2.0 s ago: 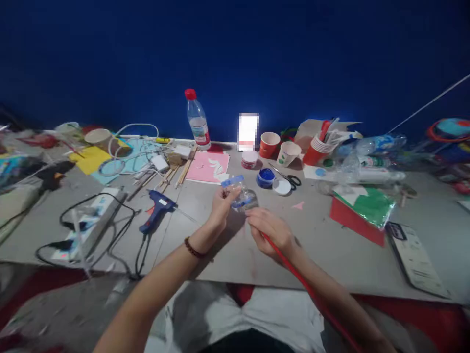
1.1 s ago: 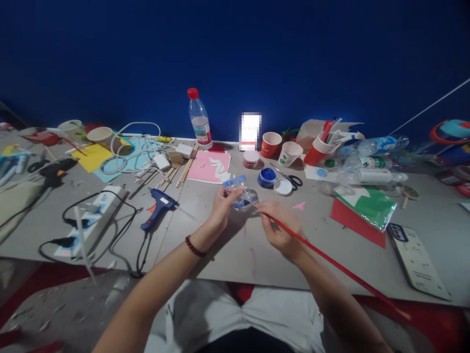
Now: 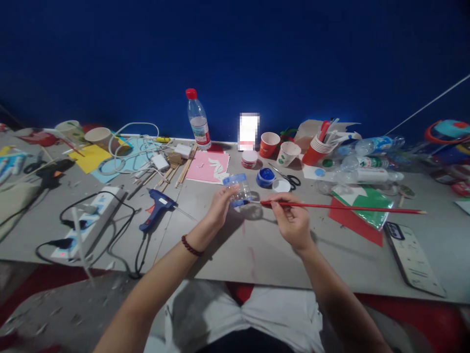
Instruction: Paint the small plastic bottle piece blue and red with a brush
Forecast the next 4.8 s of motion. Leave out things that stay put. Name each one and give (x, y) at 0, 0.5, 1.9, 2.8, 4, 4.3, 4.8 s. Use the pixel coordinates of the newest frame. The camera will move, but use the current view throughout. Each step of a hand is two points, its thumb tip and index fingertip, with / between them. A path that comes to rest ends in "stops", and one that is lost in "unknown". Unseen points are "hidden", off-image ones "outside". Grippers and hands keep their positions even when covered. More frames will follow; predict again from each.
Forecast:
small clear plastic bottle piece with blue painted rims: (238, 190) (239, 189) (236, 185) (237, 186) (256, 190) (250, 192) (241, 186)
long red paintbrush: (334, 206) (341, 197) (344, 237) (323, 199) (283, 222) (282, 224) (317, 201)
left hand: (241, 185)/(238, 189) (238, 185)/(240, 187) (238, 184)/(237, 184) (228, 182)/(239, 181) (255, 203)/(252, 187) (254, 199)/(251, 186) (236, 183)/(242, 184)
right hand: (273, 203)/(267, 202) (283, 196)/(280, 196) (274, 209)/(267, 205) (293, 194)/(287, 194) (259, 205)/(274, 185) (258, 207)/(271, 186) (295, 193)/(283, 191)

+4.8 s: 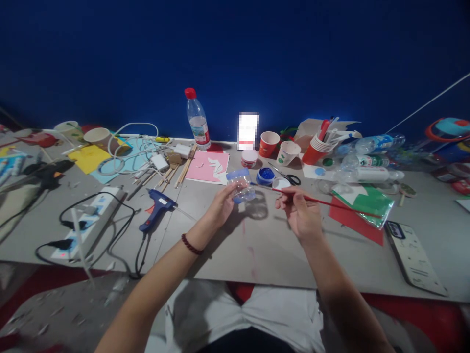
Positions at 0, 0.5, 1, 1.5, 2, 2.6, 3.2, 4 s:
long red paintbrush: (317, 200) (323, 203) (333, 209) (338, 218) (331, 236) (343, 220) (344, 247) (348, 227)
right hand: (295, 192)/(282, 191) (282, 198)/(274, 208) (279, 201)/(271, 209) (279, 201)/(273, 209) (271, 213)/(264, 221) (282, 200)/(274, 207) (282, 213)/(273, 220) (286, 206)/(276, 213)

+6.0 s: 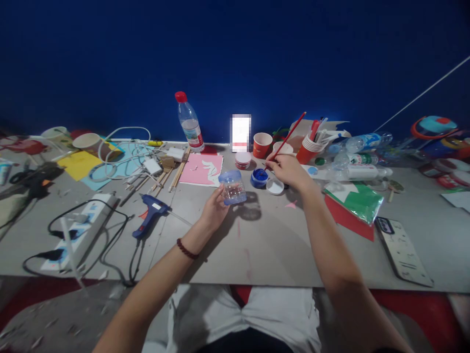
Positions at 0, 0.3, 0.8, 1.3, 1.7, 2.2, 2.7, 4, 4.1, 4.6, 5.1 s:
long red paintbrush: (285, 141) (289, 139) (285, 138) (285, 143) (289, 139) (282, 140) (327, 150) (305, 198) (305, 197) (302, 205) (308, 201)
left hand: (224, 183)/(235, 186) (223, 182)/(234, 185) (222, 183)/(233, 185) (222, 182)/(232, 185) (223, 182)/(231, 185) (222, 182)/(232, 185) (223, 182)/(231, 185) (226, 185)/(224, 188) stops
right hand: (266, 161)/(264, 167) (268, 159)/(266, 165) (268, 160)/(266, 165) (267, 161)/(265, 167) (268, 159)/(265, 164) (267, 161)/(266, 166) (287, 151)/(289, 154) (263, 198)/(259, 197) (264, 197)/(261, 195) (257, 205)/(253, 203) (263, 200)/(257, 199)

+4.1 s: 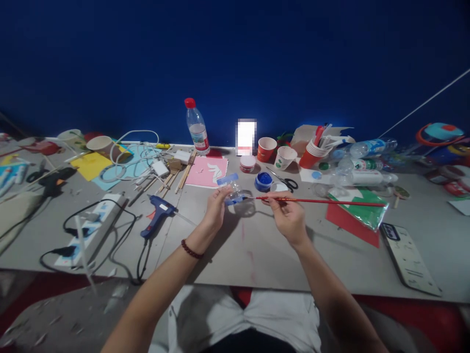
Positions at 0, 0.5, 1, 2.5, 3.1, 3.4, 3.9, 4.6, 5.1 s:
long red paintbrush: (311, 201) (308, 208) (314, 204) (322, 225) (333, 214) (337, 235) (314, 242) (309, 267) (292, 278)
left hand: (232, 187)/(230, 190) (235, 188)/(234, 191) (234, 188)/(232, 191) (228, 183)/(234, 186) (221, 181)/(233, 182) (223, 182)/(233, 182) (233, 187)/(236, 187) (229, 184)/(234, 188) (225, 182)/(232, 187)
right hand: (270, 199)/(266, 198) (263, 207)/(259, 205) (269, 203)/(263, 202) (269, 213)/(266, 207) (278, 205)/(275, 200) (274, 212)/(273, 206) (261, 218)/(256, 213) (259, 224)/(253, 219) (252, 229)/(244, 222)

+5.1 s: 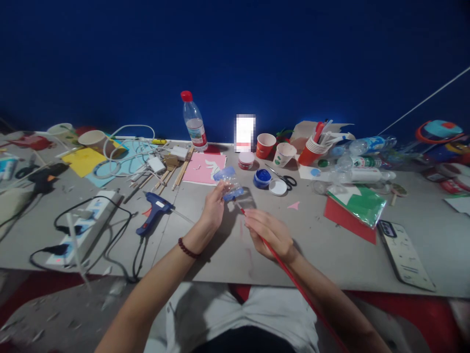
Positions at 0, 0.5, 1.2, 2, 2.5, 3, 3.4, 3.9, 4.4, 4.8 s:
long red paintbrush: (290, 277) (282, 274) (286, 273) (291, 270) (292, 270) (292, 270) (294, 269) (297, 268) (305, 266) (317, 265)
right hand: (249, 227)/(242, 220) (245, 228)/(239, 222) (248, 228)/(244, 219) (253, 225)/(245, 218) (253, 225)/(247, 219) (254, 226)/(247, 219) (256, 226)/(251, 217) (258, 223)/(252, 218) (262, 222)/(256, 216) (264, 220)/(257, 217)

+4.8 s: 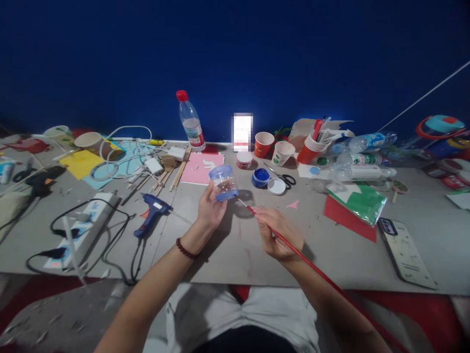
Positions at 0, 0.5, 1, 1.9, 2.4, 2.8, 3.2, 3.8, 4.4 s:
long red paintbrush: (314, 267) (318, 266) (315, 267) (313, 262) (322, 262) (319, 266) (313, 267) (317, 251) (309, 268)
right hand: (261, 221)/(253, 218) (262, 221)/(253, 218) (261, 224)/(252, 222) (264, 220)/(256, 216) (266, 220)/(259, 216) (264, 223)/(257, 220) (263, 224)/(254, 221) (264, 221)/(264, 216) (255, 225)/(257, 220)

